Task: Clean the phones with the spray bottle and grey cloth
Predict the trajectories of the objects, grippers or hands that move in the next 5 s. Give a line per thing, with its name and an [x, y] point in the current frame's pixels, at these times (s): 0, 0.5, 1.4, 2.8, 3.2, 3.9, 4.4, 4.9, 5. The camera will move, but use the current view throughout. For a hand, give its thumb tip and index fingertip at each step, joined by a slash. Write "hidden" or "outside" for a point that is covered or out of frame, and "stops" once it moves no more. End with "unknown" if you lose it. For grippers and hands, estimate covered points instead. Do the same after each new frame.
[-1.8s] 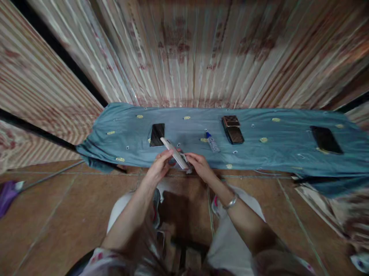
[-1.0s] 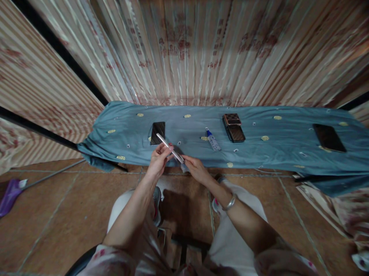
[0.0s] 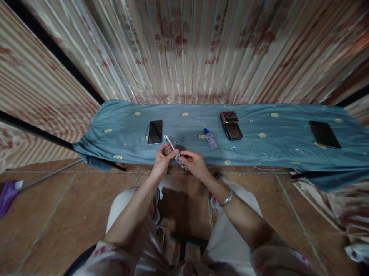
white smartphone: [173, 149] [168, 147] [186, 158] [185, 161] [181, 156] [176, 152] [170, 150] [162, 146] [162, 147]
grey cloth: [180, 160] [179, 160] [187, 151] [193, 155] [188, 151] [185, 160] [176, 156] stops
left hand: [178, 150]/[171, 145] [173, 146]/[169, 147] [190, 160]/[187, 152] [187, 172]/[186, 152] [186, 167]/[182, 150] [184, 159]/[178, 146] [175, 149]/[169, 145] [162, 140]/[165, 146] [160, 139]/[166, 146]
right hand: [178, 158]/[176, 155] [177, 161]/[173, 157] [184, 147]/[181, 140] [186, 148]/[186, 147] [185, 145]/[183, 142] [179, 153]/[176, 149] [174, 156]/[170, 150] [176, 159]/[167, 152] [177, 158]/[167, 151]

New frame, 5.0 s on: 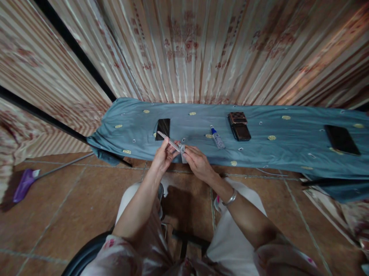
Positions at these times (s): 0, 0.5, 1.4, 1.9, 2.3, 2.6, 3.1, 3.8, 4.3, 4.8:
white smartphone: [171, 143] [174, 144] [177, 144] [178, 146] [179, 145] [177, 146] [174, 147] [181, 150] [180, 148] [183, 146]
grey cloth: [183, 153] [182, 148] [184, 151] [187, 149] [191, 147] [190, 149] [195, 150] [182, 147] [174, 155] [181, 148]
left hand: [168, 135]/[173, 142] [173, 138]/[178, 143] [182, 146]/[180, 143] [175, 141]/[177, 141] [168, 140]/[175, 139] [169, 140]/[184, 140] [164, 138]/[180, 140] [173, 144]/[182, 145] [167, 142]/[184, 149] [173, 145]/[181, 147]
right hand: [184, 154]/[175, 147] [186, 155]/[176, 148] [180, 157]/[176, 146] [181, 154]/[178, 151] [186, 148]/[183, 147] [185, 149]/[183, 148] [193, 141]/[191, 147] [180, 157]/[172, 147] [177, 168]/[169, 155] [181, 161]/[172, 151]

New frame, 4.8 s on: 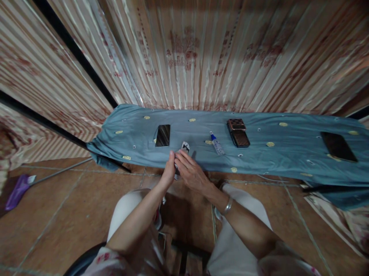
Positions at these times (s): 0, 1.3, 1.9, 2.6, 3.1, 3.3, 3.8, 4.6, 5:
white smartphone: [183, 153] [183, 158] [176, 157] [171, 155] [172, 153] [173, 153] [169, 152] [178, 159] [183, 165]
grey cloth: [182, 154] [189, 152] [184, 157] [182, 169] [182, 171] [182, 172] [182, 175] [175, 156] [183, 150]
left hand: [173, 151]/[181, 153] [176, 149]/[184, 151] [168, 150]/[178, 149] [165, 143]/[169, 141] [173, 146]/[154, 136] [177, 151]/[155, 134] [172, 147]/[151, 133] [173, 154]/[178, 150] [180, 153]/[185, 151]
right hand: [181, 168]/[172, 158] [186, 152]/[186, 143] [180, 159]/[178, 150] [178, 165]/[176, 162] unknown

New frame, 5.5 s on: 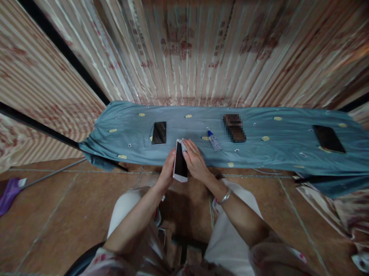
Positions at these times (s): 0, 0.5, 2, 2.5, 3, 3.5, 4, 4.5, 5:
white smartphone: [180, 161] [174, 157] hidden [174, 150] [178, 156] [179, 159] [180, 157] [181, 157] [178, 155]
grey cloth: [184, 146] [181, 149] [171, 155] [179, 150] [183, 146] [179, 143] [183, 143] [188, 145] [187, 150]
left hand: [176, 150]/[181, 147] [169, 147]/[175, 144] unknown
right hand: [185, 152]/[181, 141] [183, 156]/[178, 144] [178, 166]/[167, 154] [177, 160]/[177, 146] [181, 151]/[182, 141] [177, 153]/[178, 139] [182, 148]/[182, 139] [186, 144]/[184, 142] [184, 145]/[184, 146]

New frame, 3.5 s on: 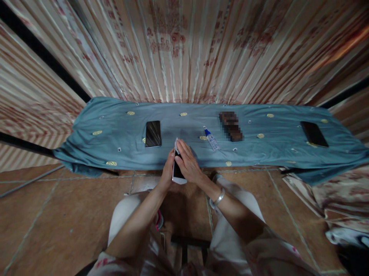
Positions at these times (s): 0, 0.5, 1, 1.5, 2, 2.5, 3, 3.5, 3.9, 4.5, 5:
white smartphone: [178, 163] [178, 161] [180, 161] [176, 159] [177, 158] [184, 154] [180, 152] [180, 152] [181, 154] [176, 156] [177, 155]
grey cloth: [177, 146] [181, 145] [187, 147] [186, 152] [191, 155] [194, 151] [189, 149] [185, 145] [186, 141] [178, 144] [174, 148]
left hand: [174, 153]/[178, 147] [173, 151]/[178, 147] [174, 150]/[179, 150] [171, 149]/[176, 149] [170, 147]/[180, 151] [191, 168]/[180, 145] [185, 164]/[175, 144] [185, 159]/[182, 150] [182, 159]/[185, 155] [170, 148]/[181, 146] [171, 150]/[179, 146]
right hand: [176, 157]/[175, 141] [181, 151]/[179, 140] [184, 146]/[181, 144] [183, 147]/[182, 149] [185, 146]/[187, 149] [189, 143]/[191, 144] [186, 146]/[183, 147] [183, 150]/[183, 139] [184, 146]/[185, 134] [177, 150]/[177, 140] [172, 162]/[170, 145]

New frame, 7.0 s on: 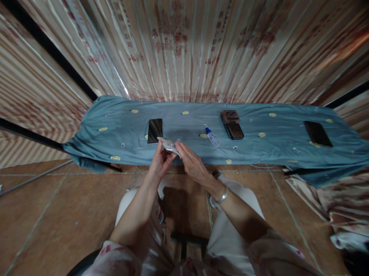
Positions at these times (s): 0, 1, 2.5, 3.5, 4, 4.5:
white smartphone: [170, 146] [171, 146] [183, 153] [184, 145] [183, 145] [173, 144]
grey cloth: [171, 146] [178, 149] [195, 151] [182, 141] [181, 142] [176, 156]
left hand: [161, 138]/[169, 141] [168, 141]/[175, 145] [175, 151]/[187, 154] [177, 145]/[186, 142] [178, 147]/[187, 142] [163, 144]/[183, 145]
right hand: [184, 158]/[174, 144] [185, 155]/[178, 143] [191, 146]/[192, 145] [184, 155]/[178, 139] [183, 155]/[177, 141] [172, 173]/[168, 156]

